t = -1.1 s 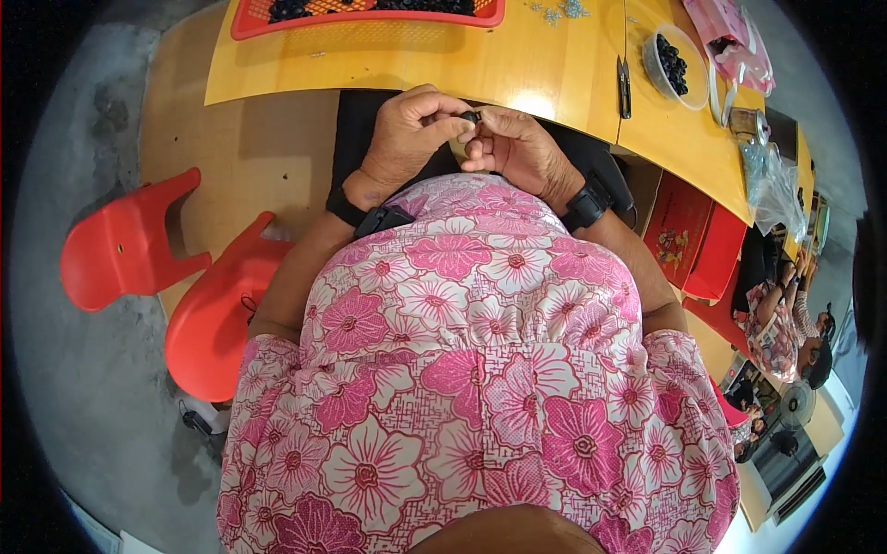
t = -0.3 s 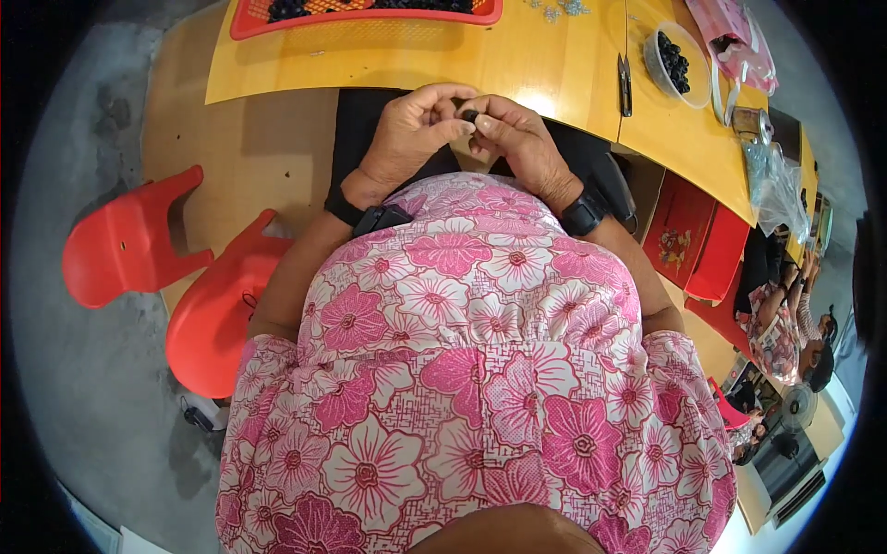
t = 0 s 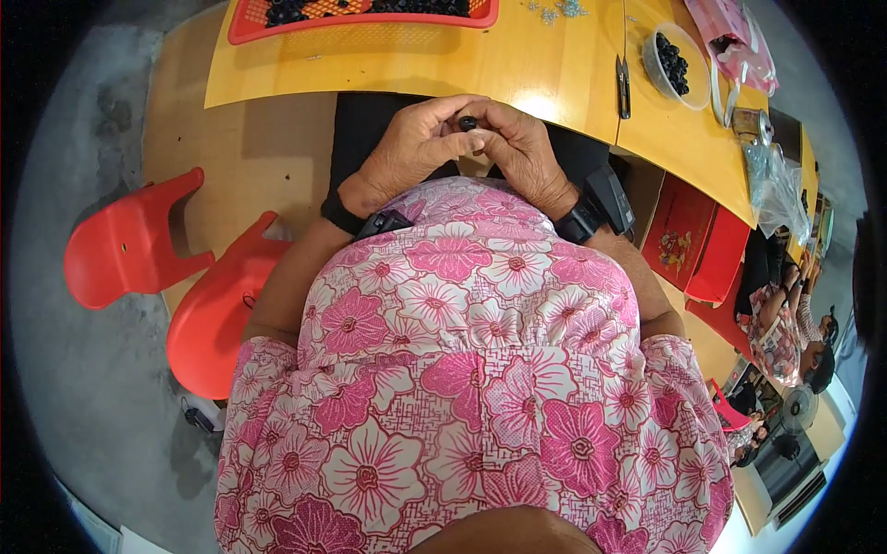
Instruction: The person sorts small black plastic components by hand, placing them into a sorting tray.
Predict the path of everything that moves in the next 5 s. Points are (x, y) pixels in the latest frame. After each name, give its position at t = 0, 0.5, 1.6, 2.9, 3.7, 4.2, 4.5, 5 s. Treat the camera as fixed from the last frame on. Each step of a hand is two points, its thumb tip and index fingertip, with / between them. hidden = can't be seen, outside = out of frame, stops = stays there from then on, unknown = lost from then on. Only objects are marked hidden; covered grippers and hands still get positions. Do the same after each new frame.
left hand: (483, 140)/(487, 107) (483, 142)/(482, 102) (464, 123)/(462, 115) (458, 114)/(473, 108) (458, 121)/(461, 112) stops
right hand: (474, 134)/(463, 118) (477, 130)/(465, 115) (486, 112)/(473, 110) (496, 111)/(469, 116) (483, 113)/(478, 118) (484, 118)/(476, 114) stops

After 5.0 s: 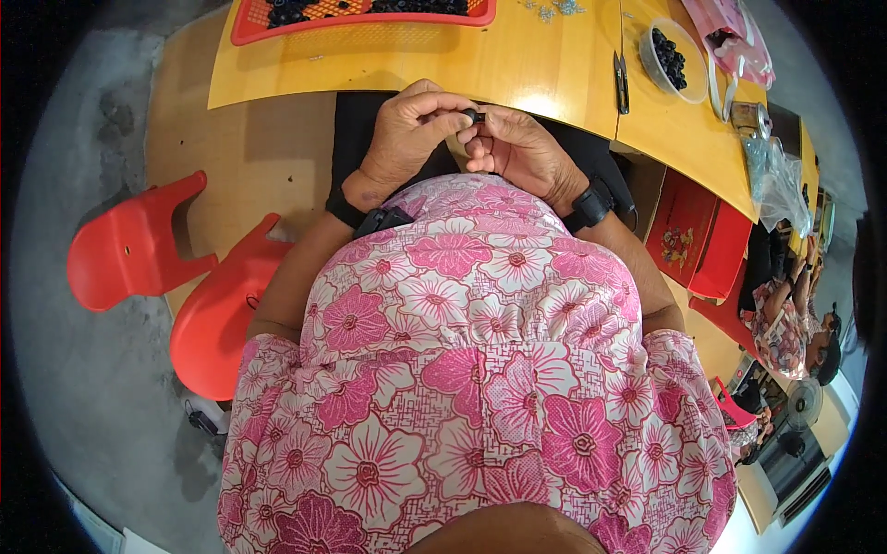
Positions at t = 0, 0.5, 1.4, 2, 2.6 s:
left hand: (461, 121)/(465, 109) (470, 121)/(476, 109) (481, 120)/(486, 96) (467, 106)/(473, 119) (469, 107)/(475, 122)
right hand: (491, 111)/(466, 122) (497, 111)/(474, 120) (484, 117)/(474, 107) (474, 126)/(478, 101) (477, 120)/(479, 99)

